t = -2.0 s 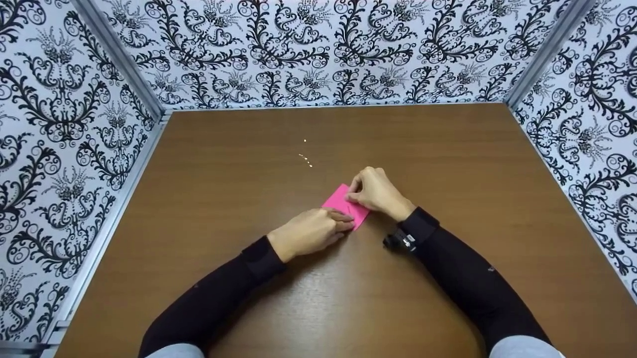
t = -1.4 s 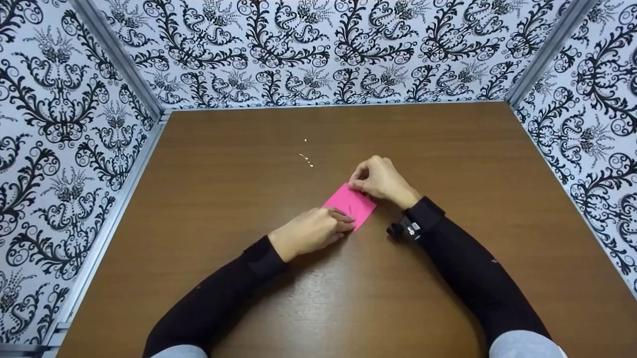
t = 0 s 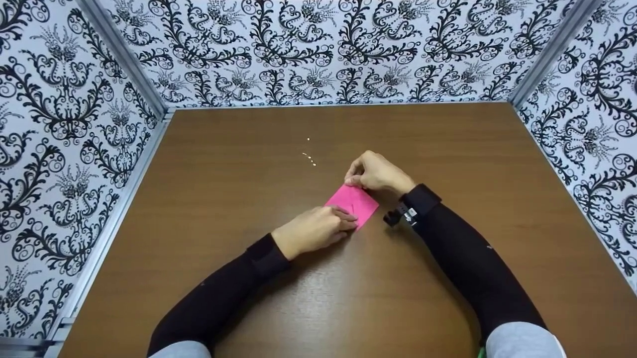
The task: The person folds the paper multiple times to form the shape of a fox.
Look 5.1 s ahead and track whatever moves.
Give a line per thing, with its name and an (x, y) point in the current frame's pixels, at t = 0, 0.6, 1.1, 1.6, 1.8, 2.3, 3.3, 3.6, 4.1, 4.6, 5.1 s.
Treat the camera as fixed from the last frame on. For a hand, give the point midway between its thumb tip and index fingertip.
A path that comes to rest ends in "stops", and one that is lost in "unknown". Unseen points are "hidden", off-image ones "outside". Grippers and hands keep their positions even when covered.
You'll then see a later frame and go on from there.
pink origami paper: (352, 206) (354, 198) (354, 182) (351, 162) (350, 158) (346, 156) (344, 178) stops
left hand: (355, 234) (353, 225) (336, 189) (321, 171) (316, 165) (308, 165) (308, 170) (309, 171) (327, 179) (344, 204) (340, 208)
right hand: (348, 186) (352, 177) (356, 159) (357, 143) (357, 142) (352, 149) (354, 196) (354, 199) (358, 181) stops

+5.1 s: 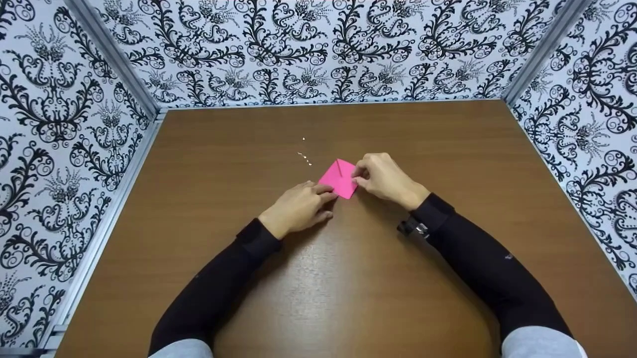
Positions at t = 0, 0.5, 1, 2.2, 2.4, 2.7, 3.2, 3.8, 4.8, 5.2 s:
left hand: (337, 207) (341, 208) (341, 209) (340, 209) (340, 210) (340, 209) (340, 209) (340, 209) (342, 200) (347, 194)
right hand: (355, 181) (354, 185) (349, 195) (359, 181) (361, 177) (366, 171) (368, 169) (355, 185) (355, 192) (355, 193)

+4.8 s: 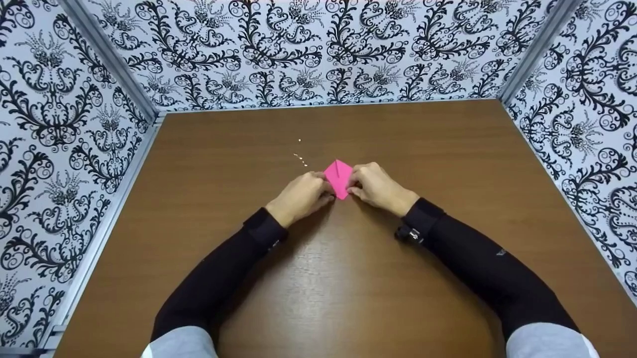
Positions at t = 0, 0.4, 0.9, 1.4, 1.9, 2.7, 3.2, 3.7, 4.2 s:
left hand: (336, 200) (342, 194) (343, 196) (334, 193) (321, 185) (310, 179) (309, 176) (308, 171) (302, 171)

